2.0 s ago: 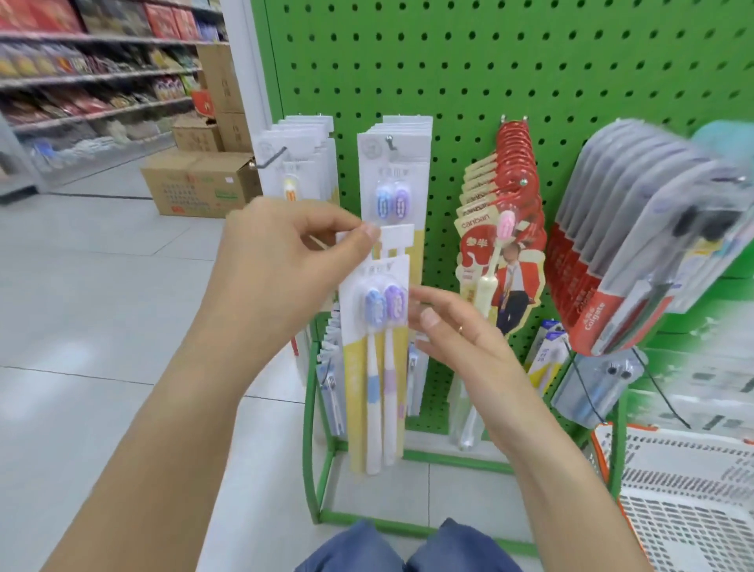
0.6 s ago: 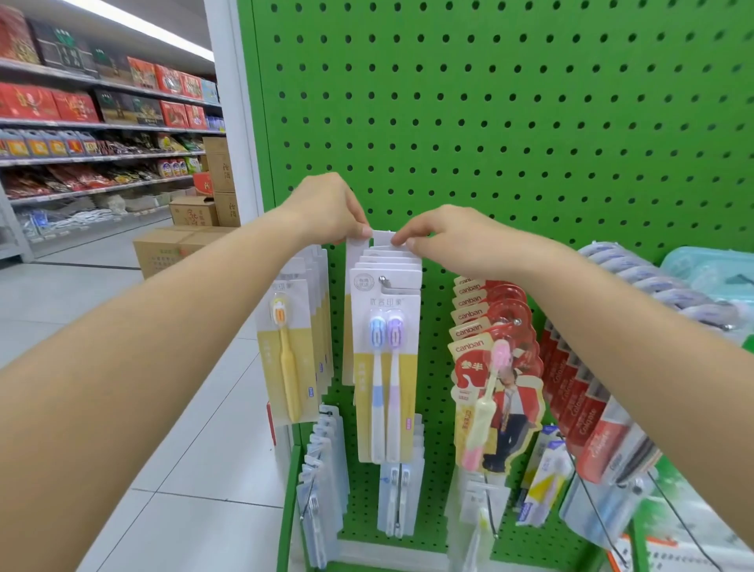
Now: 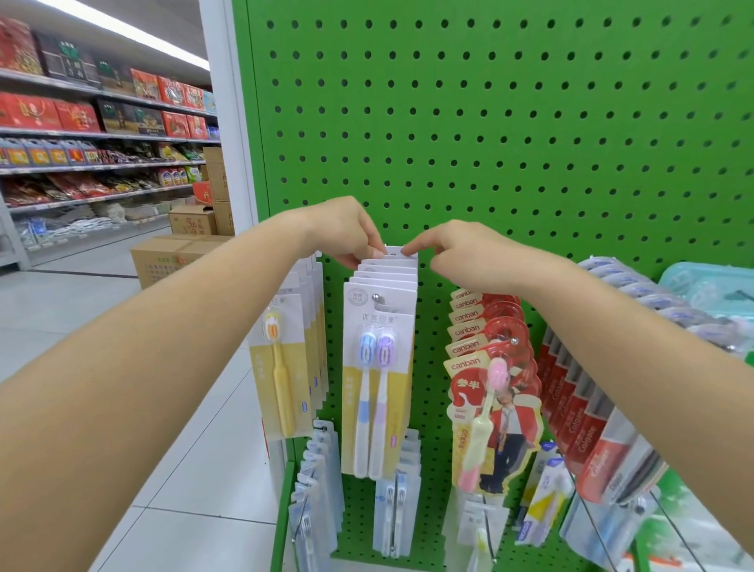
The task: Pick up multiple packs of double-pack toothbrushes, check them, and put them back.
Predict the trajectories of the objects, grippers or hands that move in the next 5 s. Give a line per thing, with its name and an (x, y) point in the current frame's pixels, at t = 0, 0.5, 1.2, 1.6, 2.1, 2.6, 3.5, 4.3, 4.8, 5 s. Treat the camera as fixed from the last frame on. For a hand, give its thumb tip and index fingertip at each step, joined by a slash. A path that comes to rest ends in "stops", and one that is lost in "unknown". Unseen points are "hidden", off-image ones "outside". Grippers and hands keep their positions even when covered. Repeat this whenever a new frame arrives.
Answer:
double pack of blue and purple toothbrushes: (381, 321) (381, 320) (382, 322) (373, 317) (334, 355) (288, 507) outside outside outside outside
left hand: (379, 254)/(386, 259) (381, 241)/(378, 242) (382, 240)/(379, 244) (370, 232)/(364, 236) (327, 252)/(317, 258) (280, 362)/(281, 377) outside outside outside outside
right hand: (445, 253)/(398, 243) (439, 258)/(388, 244) (437, 266)/(387, 244) (436, 268)/(389, 244) (420, 268)/(391, 240) (471, 435)/(434, 430) outside outside outside outside

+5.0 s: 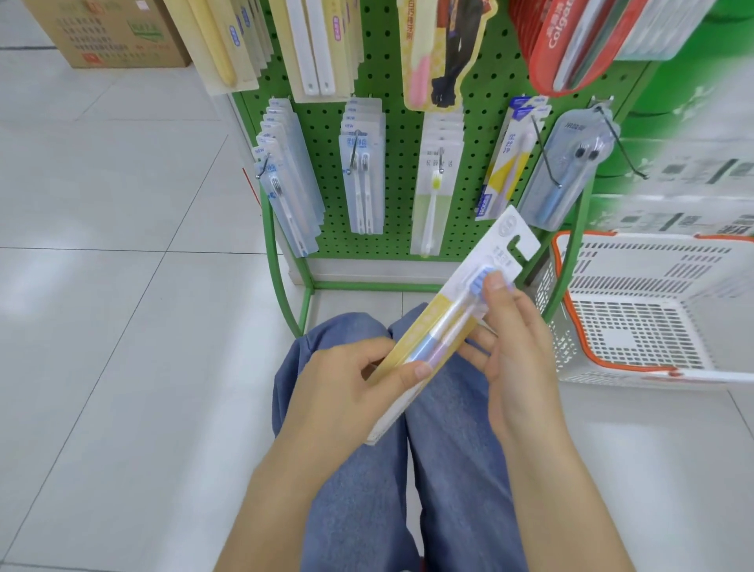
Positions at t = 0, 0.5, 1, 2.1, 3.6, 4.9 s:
double pack of blue and purple toothbrushes: (447, 324) (438, 324) (441, 292) (433, 272) (438, 317) (318, 0)
left hand: (429, 362)/(410, 377) (404, 372)/(404, 353) (398, 332)/(388, 314) (350, 329)/(405, 333) (370, 403)/(378, 368) outside
right hand: (492, 273)/(472, 283) (475, 291)/(461, 284) (449, 310)/(436, 296) (430, 326)/(424, 303) (478, 295)/(469, 279) outside

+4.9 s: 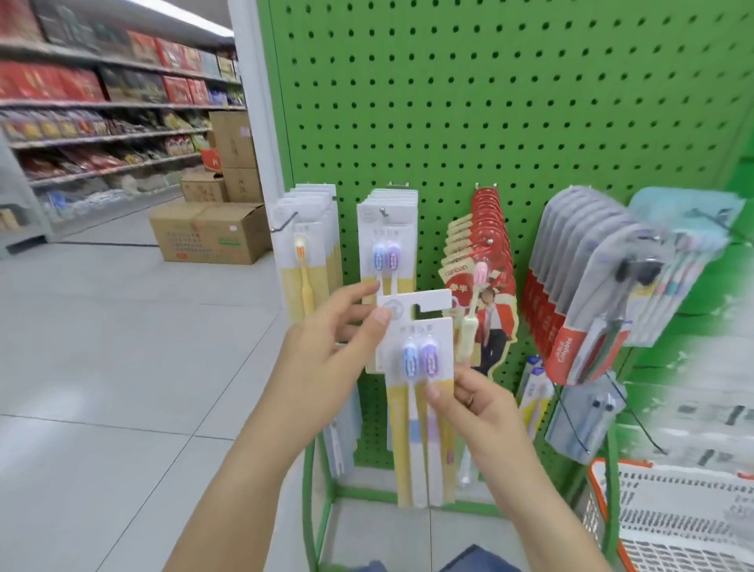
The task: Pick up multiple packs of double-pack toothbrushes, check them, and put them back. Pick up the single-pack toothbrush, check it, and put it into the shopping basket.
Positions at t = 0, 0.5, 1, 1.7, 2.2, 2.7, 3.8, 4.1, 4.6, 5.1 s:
double pack of blue and purple toothbrushes: (419, 395) (324, 284) (346, 253) (366, 242) (388, 247) hidden hidden hidden hidden hidden
single yellow toothbrush pack: (305, 274) (305, 274) (305, 274) (305, 274) (305, 274) (305, 274) (305, 274) (315, 296) (320, 296) (320, 315)
left hand: (388, 311)/(388, 285) (301, 182)/(304, 193) (333, 169)/(328, 181) (373, 176)/(365, 182) (383, 180)/(384, 189) (366, 206)/(395, 189) (272, 194)/(284, 188) (285, 219)/(280, 209) (297, 226)/(295, 236) (297, 252)/(310, 255)
right hand: (421, 382)/(412, 375) (420, 268)/(412, 242) (406, 188)/(420, 163) (412, 172)/(408, 175) (419, 181)/(403, 180) (393, 217)/(411, 182) (381, 242)/(366, 210) (362, 256)/(339, 231) (362, 267)/(339, 248) (363, 289)/(336, 274)

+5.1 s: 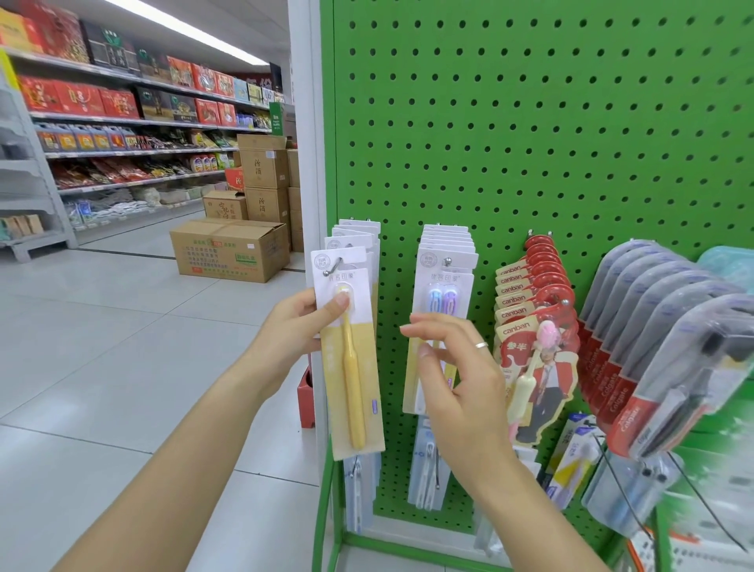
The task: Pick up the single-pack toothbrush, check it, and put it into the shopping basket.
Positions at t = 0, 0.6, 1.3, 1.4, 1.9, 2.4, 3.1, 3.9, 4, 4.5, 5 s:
single yellow toothbrush pack: (350, 354) (361, 492) outside outside outside outside outside outside outside outside outside
left hand: (345, 296)/(356, 298) (360, 367)/(379, 369) outside outside outside outside outside outside outside outside outside
right hand: (423, 347)/(397, 330) (386, 397)/(373, 383) outside outside outside outside outside outside outside outside outside

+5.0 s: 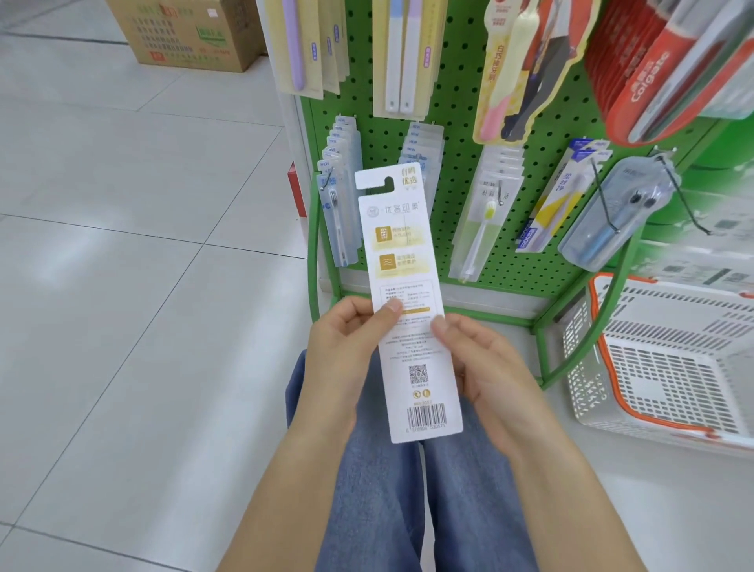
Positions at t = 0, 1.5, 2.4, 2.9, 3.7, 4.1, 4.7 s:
single yellow toothbrush pack: (408, 304) (710, 401) (626, 363) stops
single purple toothbrush pack: (292, 24) (292, 24) (292, 24) (292, 24) (326, 33) (308, 71) (338, 125)
left hand: (397, 306)/(397, 311) (650, 360)/(660, 365) (618, 272)/(648, 271) (280, 33)/(312, 20) outside outside outside
right hand: (433, 319)/(409, 318) (724, 429)/(712, 409) (641, 287)/(627, 274) (383, 83)/(354, 58) outside outside outside

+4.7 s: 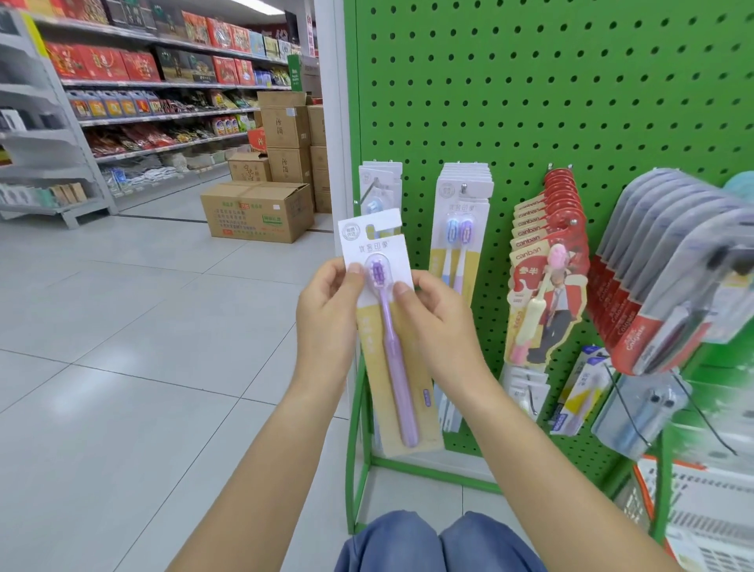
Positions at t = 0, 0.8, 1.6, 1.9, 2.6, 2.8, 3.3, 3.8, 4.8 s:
single purple toothbrush pack: (390, 334) (481, 521) (488, 553) (511, 540) (518, 486) (562, 481) (531, 481) (541, 487) outside
left hand: (357, 264)/(369, 262) (504, 463)/(500, 478) (513, 544)/(517, 552) outside (514, 567)/(531, 544) outside/(548, 524) outside/(515, 522) (466, 556)/(493, 506) outside/(688, 567)
right hand: (397, 284)/(379, 283) (523, 490)/(497, 493) (556, 520)/(541, 526) (573, 516)/(562, 521) (615, 518)/(584, 489) (607, 520)/(576, 503) (601, 521)/(589, 493) (597, 524)/(595, 503) outside

